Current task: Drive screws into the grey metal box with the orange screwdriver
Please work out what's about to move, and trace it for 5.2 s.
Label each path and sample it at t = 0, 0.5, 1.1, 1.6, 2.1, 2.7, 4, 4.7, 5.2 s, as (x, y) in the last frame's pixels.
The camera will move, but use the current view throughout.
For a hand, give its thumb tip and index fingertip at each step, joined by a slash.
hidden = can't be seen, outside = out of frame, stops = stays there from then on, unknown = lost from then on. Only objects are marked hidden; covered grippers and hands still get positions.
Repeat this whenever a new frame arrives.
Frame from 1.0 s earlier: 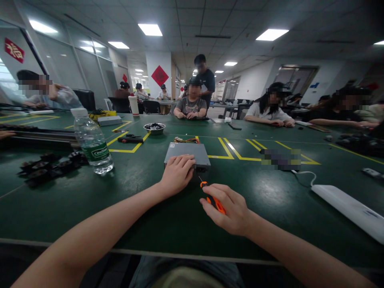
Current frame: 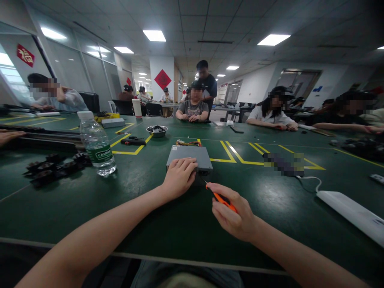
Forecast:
orange and black screwdriver: (215, 194) (212, 196) (212, 199) (212, 198) (213, 198) (230, 197) (225, 198) stops
right hand: (215, 206)/(209, 205) (208, 205)/(203, 200) (208, 206)/(202, 209) (211, 206)/(208, 211) (211, 209)/(209, 212) (229, 203)/(230, 212) (222, 205)/(222, 209) (223, 202)/(221, 206) (220, 201)/(222, 210)

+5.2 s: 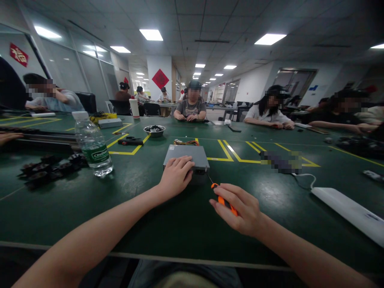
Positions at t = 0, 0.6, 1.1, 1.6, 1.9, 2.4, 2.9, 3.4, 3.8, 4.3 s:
orange and black screwdriver: (220, 195) (220, 195) (220, 194) (219, 197) (219, 196) (220, 199) (209, 198) (206, 199) (200, 204) (199, 205)
left hand: (191, 171)/(195, 165) (191, 171)/(195, 165) (192, 171)/(195, 165) (194, 186)/(204, 178) (195, 184)/(206, 175) (194, 184)/(204, 175) (190, 175)/(192, 160) stops
right hand: (216, 199)/(218, 207) (219, 207)/(215, 208) (219, 199)/(217, 204) (215, 201)/(215, 205) (215, 202)/(215, 205) (220, 207)/(217, 214) (210, 207)/(205, 210) (207, 205)/(202, 206) (198, 217)/(195, 218) (197, 217)/(192, 217)

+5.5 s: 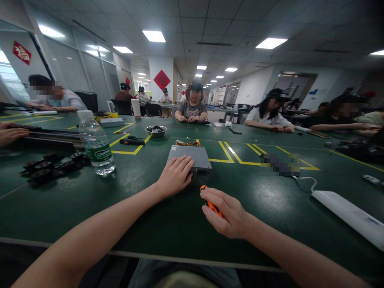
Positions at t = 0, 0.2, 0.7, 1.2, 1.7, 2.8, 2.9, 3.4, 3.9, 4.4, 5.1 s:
right hand: (206, 209)/(202, 211) (205, 206)/(203, 208) (206, 207)/(203, 209) (208, 208)/(204, 209) (208, 206)/(205, 208) (207, 210)/(207, 211) (210, 210)/(207, 212) (213, 210)/(209, 211) (213, 209)/(212, 213) (213, 210)/(207, 212) (208, 209)/(205, 211)

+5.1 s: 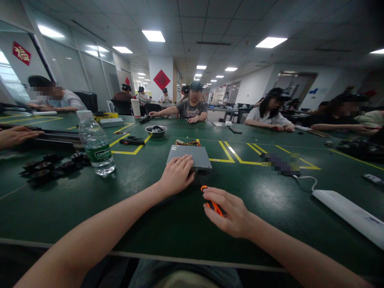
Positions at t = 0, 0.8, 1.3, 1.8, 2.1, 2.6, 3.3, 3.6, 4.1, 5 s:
right hand: (208, 209)/(205, 210) (205, 219)/(203, 222) (208, 214)/(205, 217) (209, 208)/(206, 213) (207, 209)/(207, 209) (210, 206)/(207, 207) (211, 210)/(208, 211) (210, 213)/(206, 214) (214, 211)/(209, 212) (212, 209)/(209, 213)

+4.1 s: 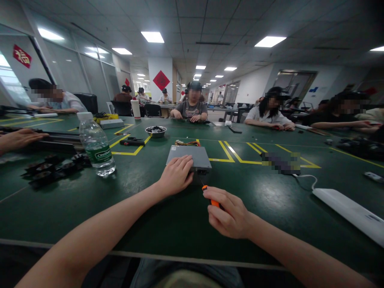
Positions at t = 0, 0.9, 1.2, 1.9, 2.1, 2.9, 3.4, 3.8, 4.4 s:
right hand: (214, 211)/(209, 211) (212, 208)/(209, 212) (213, 209)/(208, 212) (213, 214)/(208, 211) (209, 210)/(209, 206) (212, 210)/(210, 209) (210, 214)/(207, 215) (211, 213)/(207, 207) (207, 214)/(207, 211)

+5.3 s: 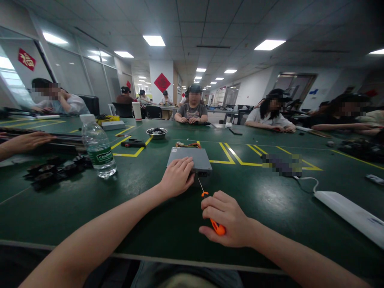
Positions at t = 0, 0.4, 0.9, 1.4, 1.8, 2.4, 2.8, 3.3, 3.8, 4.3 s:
right hand: (202, 226)/(207, 221) (209, 217)/(206, 217) (210, 212)/(211, 210) (207, 215)/(207, 205) (202, 224)/(206, 214) (204, 222)/(207, 217) (209, 214)/(210, 210) (207, 221)/(204, 212) (209, 213)/(206, 212) (217, 216)/(212, 217)

